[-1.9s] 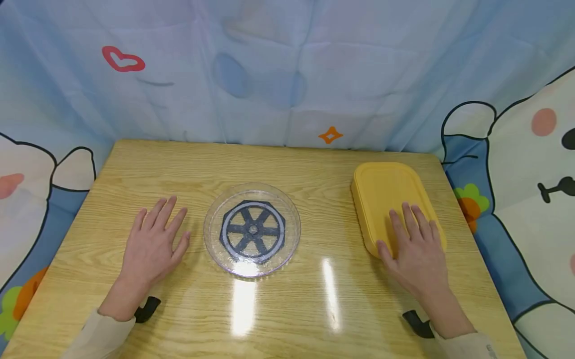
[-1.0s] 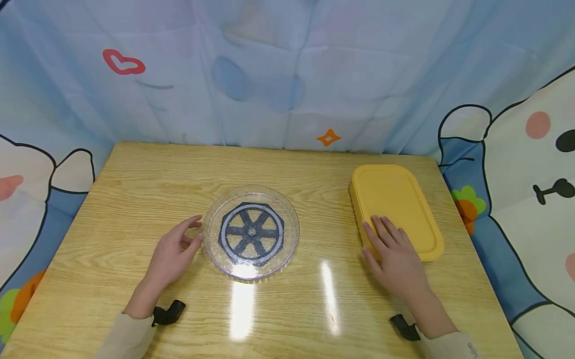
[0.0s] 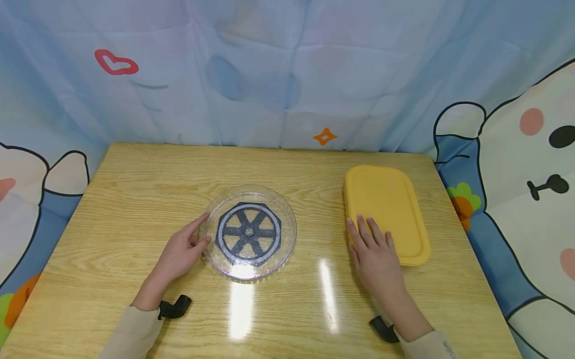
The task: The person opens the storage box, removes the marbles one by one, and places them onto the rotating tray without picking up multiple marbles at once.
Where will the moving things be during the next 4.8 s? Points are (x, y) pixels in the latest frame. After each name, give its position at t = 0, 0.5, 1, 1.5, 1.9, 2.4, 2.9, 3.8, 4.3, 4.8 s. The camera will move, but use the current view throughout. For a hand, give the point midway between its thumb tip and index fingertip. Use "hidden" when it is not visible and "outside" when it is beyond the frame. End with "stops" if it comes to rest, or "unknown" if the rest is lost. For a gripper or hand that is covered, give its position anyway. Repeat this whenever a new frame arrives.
yellow box lid: (386, 213) (376, 215) (359, 216) (352, 219) (352, 219) (353, 217) (377, 185) (417, 213) (408, 220) (404, 222)
yellow storage box: (381, 218) (371, 219) (356, 220) (349, 223) stops
right hand: (364, 233) (352, 237) (337, 243) (329, 243) (330, 243) (334, 241) (400, 212) (474, 223) (453, 235) (452, 229)

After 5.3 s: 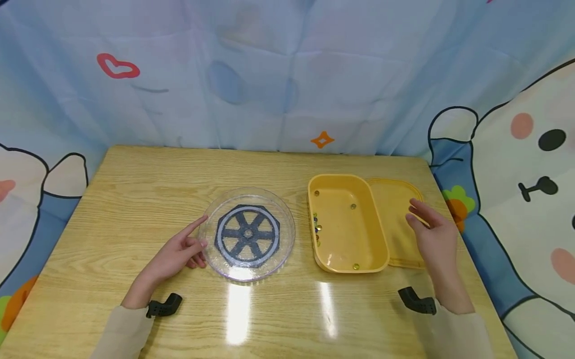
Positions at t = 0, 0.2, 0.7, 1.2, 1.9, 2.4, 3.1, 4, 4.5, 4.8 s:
amber glass marble: (316, 192) (316, 192) (316, 192) (316, 192) (318, 195) (319, 196) (318, 190) (266, 191) (233, 206) (234, 212)
right hand: (422, 205) (400, 195) (364, 182) (340, 189) (330, 194) (331, 193) (331, 187) (282, 191) (251, 204) (250, 209)

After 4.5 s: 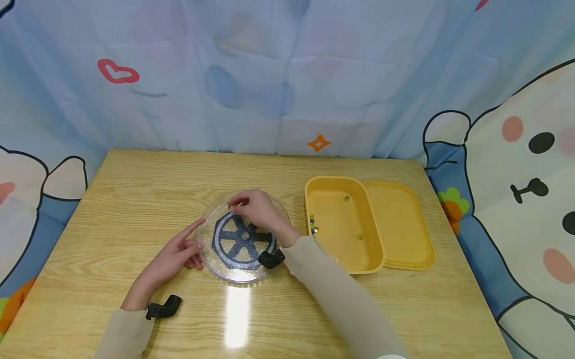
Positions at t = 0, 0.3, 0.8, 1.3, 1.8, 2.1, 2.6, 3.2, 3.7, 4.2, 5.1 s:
amber glass marble: (230, 207) (231, 213) (223, 220) (207, 232) stops
green glass marble: (312, 220) (312, 220) (312, 220) (312, 220) (312, 220) (312, 220) (312, 220) (312, 218) (311, 208) (314, 199) (268, 204)
right hand: (248, 206) (247, 211) (251, 204) (270, 192) (312, 196) (325, 202) (328, 211) (326, 214) (328, 208) (328, 200) (284, 204)

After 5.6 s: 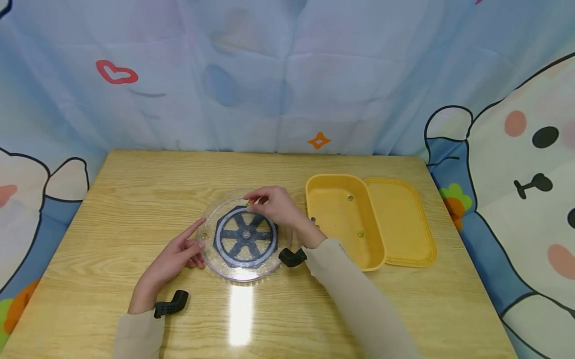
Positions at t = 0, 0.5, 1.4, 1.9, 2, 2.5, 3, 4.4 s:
green glass marble: (247, 202) (240, 206) (206, 230) stops
shiny clear marble: (317, 228) (317, 228) (317, 228) (317, 228) (317, 228) (317, 228) (317, 228) (323, 215)
right hand: (263, 203) (258, 206) (252, 209) (271, 201) (280, 200) (319, 197) (334, 219) (337, 213)

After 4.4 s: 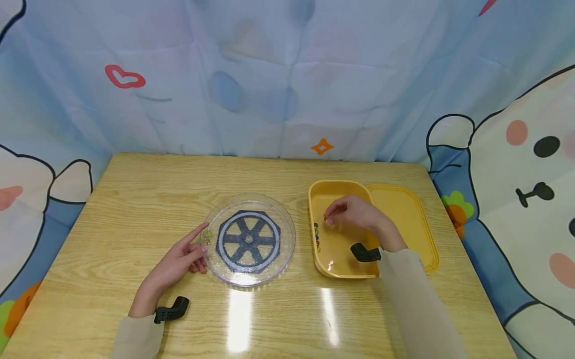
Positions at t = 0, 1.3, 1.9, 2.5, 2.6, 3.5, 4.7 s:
shiny clear marble: (326, 220) (278, 215) (259, 212) (251, 220) (251, 220) hidden hidden
right hand: (340, 219) (294, 213) (274, 210) (267, 218) (266, 218) (303, 200) (331, 220)

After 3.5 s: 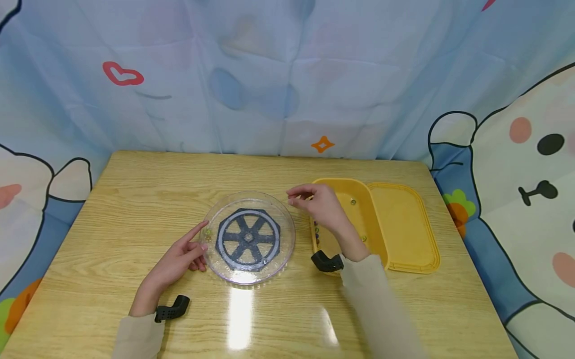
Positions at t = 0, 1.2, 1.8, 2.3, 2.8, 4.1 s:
blue glass marble: (316, 223) (316, 223) (316, 224) (316, 222) (318, 210) (262, 217)
right hand: (303, 198) (331, 219) (330, 222) (330, 220) (333, 210) (277, 218)

